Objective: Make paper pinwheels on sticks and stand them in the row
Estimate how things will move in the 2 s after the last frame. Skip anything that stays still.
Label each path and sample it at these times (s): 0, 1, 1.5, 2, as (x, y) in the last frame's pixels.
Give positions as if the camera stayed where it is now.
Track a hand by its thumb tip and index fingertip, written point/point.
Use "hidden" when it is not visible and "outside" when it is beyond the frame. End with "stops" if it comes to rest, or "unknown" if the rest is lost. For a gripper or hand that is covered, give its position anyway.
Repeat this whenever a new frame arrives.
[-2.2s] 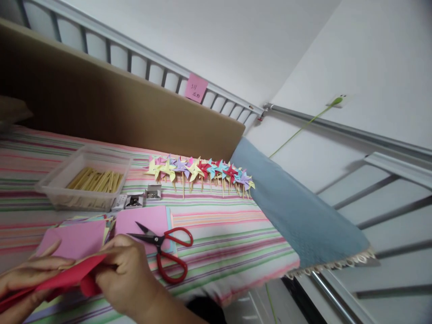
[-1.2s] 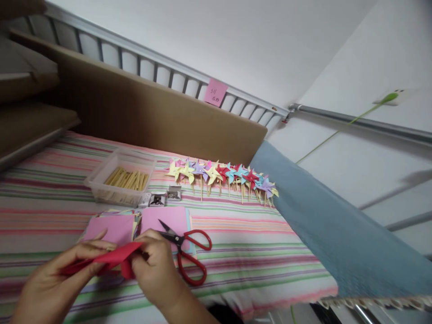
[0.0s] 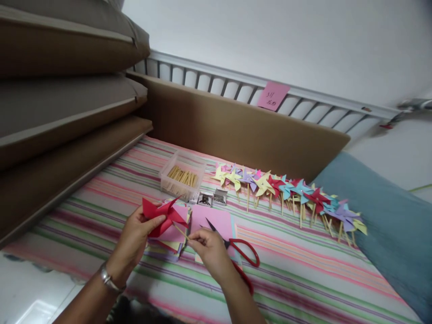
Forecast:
red paper pinwheel on a stick: (165, 217) (172, 210) (180, 202) (174, 206)
left hand: (166, 215)/(161, 204) (152, 206)/(157, 200) (170, 220)/(174, 216) (157, 204)/(155, 197)
right hand: (189, 241)/(186, 244) (193, 238)/(193, 241) (194, 234)/(195, 235) (192, 233)/(193, 235)

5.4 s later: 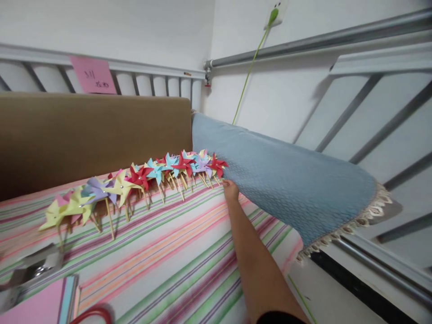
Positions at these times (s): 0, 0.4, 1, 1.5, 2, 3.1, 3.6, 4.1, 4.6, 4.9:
right hand: (227, 178)/(225, 177) (229, 190)/(229, 189) outside unknown

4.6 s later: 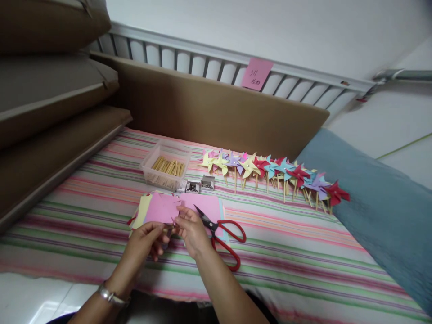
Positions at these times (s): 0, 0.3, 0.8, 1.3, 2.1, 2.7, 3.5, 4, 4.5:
pink paper square with diagonal slits: (163, 210) (164, 204) (157, 212) (170, 212) (145, 202) (138, 202) (138, 193) (144, 197) (146, 200)
red-handled scissors: (215, 229) (215, 229) (215, 229) (215, 229) (214, 230) (213, 227) (173, 249) stops
left hand: (166, 224)/(166, 229) (159, 219)/(159, 229) (157, 215)/(151, 227) (168, 220)/(166, 221) (149, 203)/(148, 201) (141, 201)/(143, 199) (141, 195)/(143, 193) (146, 199)/(149, 198) (148, 201)/(151, 200)
right hand: (175, 218)/(178, 208) (171, 225)/(173, 209) (177, 216)/(180, 204) (181, 216)/(187, 200) (221, 245)/(219, 222) (216, 233)/(207, 222) (164, 256)/(166, 256) (157, 252)/(162, 254) (162, 254)/(163, 252)

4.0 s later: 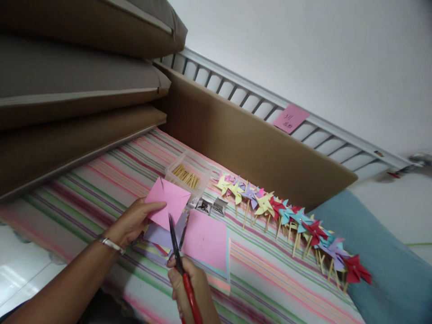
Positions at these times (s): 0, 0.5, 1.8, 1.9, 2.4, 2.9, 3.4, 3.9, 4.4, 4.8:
pink paper square with diagonal slits: (167, 202) (168, 206) (167, 206) (165, 204) (177, 248) (191, 235) (159, 207) (159, 210) (160, 213) (160, 214)
red-handled scissors: (180, 265) (181, 265) (180, 265) (180, 265) (214, 253) (222, 249) (183, 268) (177, 271) stops
left hand: (169, 205)/(170, 204) (170, 208)/(172, 207) (170, 208)/(170, 208) (166, 204)/(167, 205) (179, 247)/(183, 245) (196, 236)/(199, 231) (163, 210)/(163, 209) (161, 213)/(163, 211) stops
right hand: (166, 266)/(166, 269) (169, 270)/(168, 267) (169, 271)/(167, 269) (172, 275)/(169, 269) (198, 253)/(204, 238) (204, 246)/(210, 234) (170, 274)/(168, 263) (164, 281)/(163, 272) stops

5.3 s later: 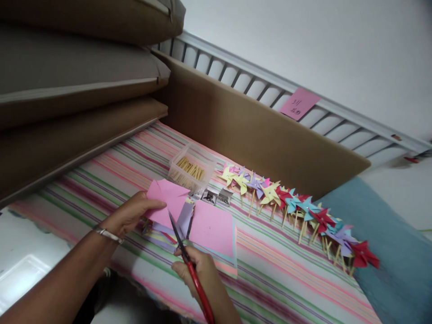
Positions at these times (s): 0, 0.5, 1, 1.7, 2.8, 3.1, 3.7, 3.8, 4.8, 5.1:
pink paper square with diagonal slits: (167, 203) (185, 237) (208, 231) (167, 199) (165, 205) (165, 204) (160, 264) outside hidden hidden
red-handled scissors: (187, 259) (234, 239) (240, 238) (194, 255) (187, 257) (187, 257) outside outside hidden hidden
left hand: (169, 204)/(170, 202) (184, 237)/(192, 229) (207, 228)/(211, 226) (172, 202)/(172, 201) (168, 207)/(170, 207) (167, 207)/(168, 206) (165, 273)/(173, 258) outside/(198, 320) unknown
right hand: (174, 266)/(173, 259) (221, 239)/(222, 224) (221, 237)/(224, 224) (181, 265)/(179, 252) (174, 268)/(174, 260) (174, 269)/(173, 261) outside outside unknown

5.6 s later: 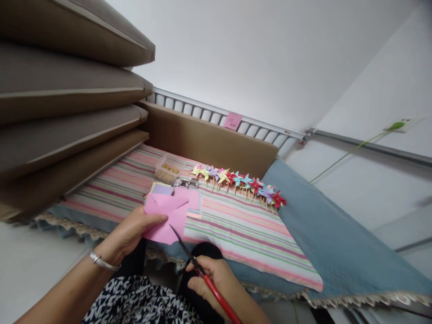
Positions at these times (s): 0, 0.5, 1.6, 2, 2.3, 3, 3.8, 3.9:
pink paper square with diagonal slits: (166, 218) (166, 217) (167, 218) (156, 212) (151, 212) (156, 208) (169, 216) (170, 216)
red-handled scissors: (198, 267) (197, 264) (196, 262) (199, 268) (209, 232) (195, 206) stops
left hand: (171, 217)/(174, 206) (170, 217)/(175, 206) (172, 218)/(175, 211) (161, 211)/(163, 206) (156, 212)/(157, 210) (159, 208)/(161, 204) (167, 217)/(170, 211) (166, 216)/(170, 212)
right hand: (189, 284)/(187, 275) (187, 279)/(186, 274) (189, 277)/(188, 274) (205, 282)/(193, 274) (211, 238)/(206, 227) (185, 206)/(180, 210) (183, 216)/(181, 217) (183, 215)/(181, 216)

